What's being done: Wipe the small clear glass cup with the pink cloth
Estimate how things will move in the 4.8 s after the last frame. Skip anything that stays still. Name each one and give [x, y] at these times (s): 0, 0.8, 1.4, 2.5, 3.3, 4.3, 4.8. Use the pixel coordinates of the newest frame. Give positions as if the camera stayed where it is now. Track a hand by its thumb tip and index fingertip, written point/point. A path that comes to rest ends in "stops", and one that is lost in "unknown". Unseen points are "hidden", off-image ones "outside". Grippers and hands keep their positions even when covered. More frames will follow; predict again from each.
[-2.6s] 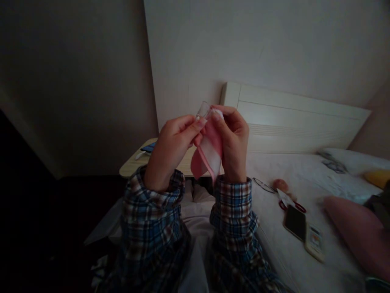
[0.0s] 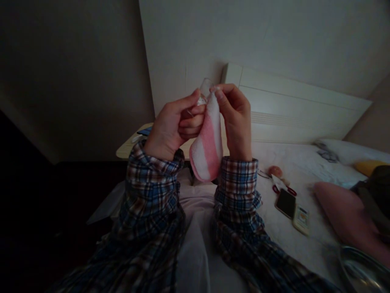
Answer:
small clear stemmed glass cup: [203, 93] [210, 91] [209, 95] [199, 130] [192, 158] stops
pink and white striped cloth: [207, 142] [207, 141] [208, 145] [201, 164] [193, 179] stops
left hand: [201, 88]/[194, 116] [215, 97]/[207, 119] [219, 105]/[208, 118] [200, 136]/[203, 140] [193, 159]/[194, 160] [197, 162]/[195, 159] [197, 165]/[195, 162]
right hand: [219, 92]/[215, 94] [227, 91]/[224, 97] [223, 94]/[221, 92] [205, 129]/[202, 132] [196, 158]/[194, 156] [199, 155]/[198, 155] [199, 155]/[198, 155]

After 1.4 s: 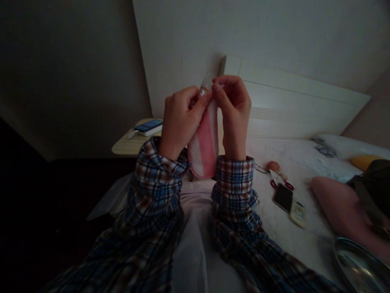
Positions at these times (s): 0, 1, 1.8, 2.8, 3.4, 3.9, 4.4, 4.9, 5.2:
small clear stemmed glass cup: [205, 86] [196, 126] [189, 154] [191, 153] [191, 155] stops
pink and white striped cloth: [204, 141] [199, 161] [191, 175] [192, 175] stops
left hand: [216, 98]/[205, 113] [197, 132]/[200, 136] [190, 155]/[192, 157] [195, 158]/[193, 156] [195, 161]/[193, 158] stops
right hand: [219, 85]/[217, 84] [202, 125]/[199, 127] [194, 154]/[192, 152] [197, 152]/[196, 151] [196, 151]/[195, 151] [200, 152]/[200, 153] stops

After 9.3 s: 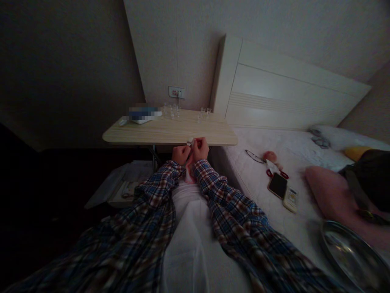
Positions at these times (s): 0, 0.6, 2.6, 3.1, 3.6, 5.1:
small clear stemmed glass cup: [189, 143] [189, 144] hidden hidden [190, 145] [207, 119]
pink and white striped cloth: [190, 166] [189, 165] [190, 165] [190, 165] [190, 166] [207, 139]
right hand: [196, 141]/[195, 141] [196, 141]/[195, 141] [197, 141]/[196, 141] [197, 141]/[195, 141] [197, 141]/[196, 141] [235, 100]/[224, 98]

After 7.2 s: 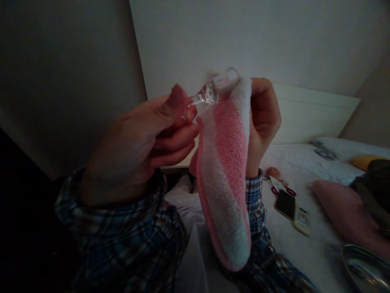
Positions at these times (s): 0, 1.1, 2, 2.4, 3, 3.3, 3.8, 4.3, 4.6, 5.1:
small clear stemmed glass cup: [211, 91] [223, 85] [209, 81] [211, 81] [210, 86] [210, 82] [207, 85] [195, 85] [204, 86] [198, 89]
pink and white striped cloth: hidden [220, 149] [213, 138] [213, 142] [212, 143] [213, 138] [212, 139] [211, 140] stops
left hand: [179, 84]/[190, 127] [226, 122]/[215, 130] [214, 106]/[208, 97] [201, 95]/[201, 116] [208, 103]/[209, 102] [209, 94]/[207, 126] [214, 104]/[206, 100] [184, 82]/[184, 120] [211, 100]/[205, 109] [192, 87]/[185, 124]

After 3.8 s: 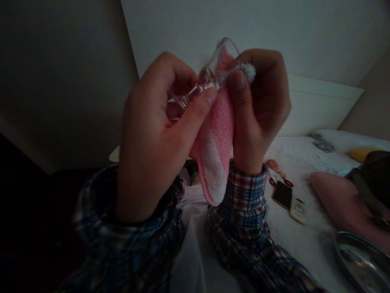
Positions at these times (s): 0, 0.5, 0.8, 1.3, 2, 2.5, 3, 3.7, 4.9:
small clear stemmed glass cup: [211, 76] [197, 75] [207, 77] [201, 81] [198, 80] [206, 78] [207, 78] [205, 77] [210, 83]
left hand: [218, 98]/[209, 93] [185, 72]/[187, 115] [215, 93]/[208, 103] [194, 79]/[187, 120] [193, 77]/[186, 117] [214, 96]/[209, 120] [208, 93]/[206, 109] [208, 95]/[205, 116] [218, 101]/[209, 99]
right hand: [242, 81]/[236, 74] [233, 77]/[231, 67] [233, 79]/[232, 74] [232, 84]/[231, 77] [231, 82]/[228, 77] [235, 81]/[231, 75] [233, 82]/[230, 75] [231, 85]/[226, 78] [235, 81]/[230, 77]

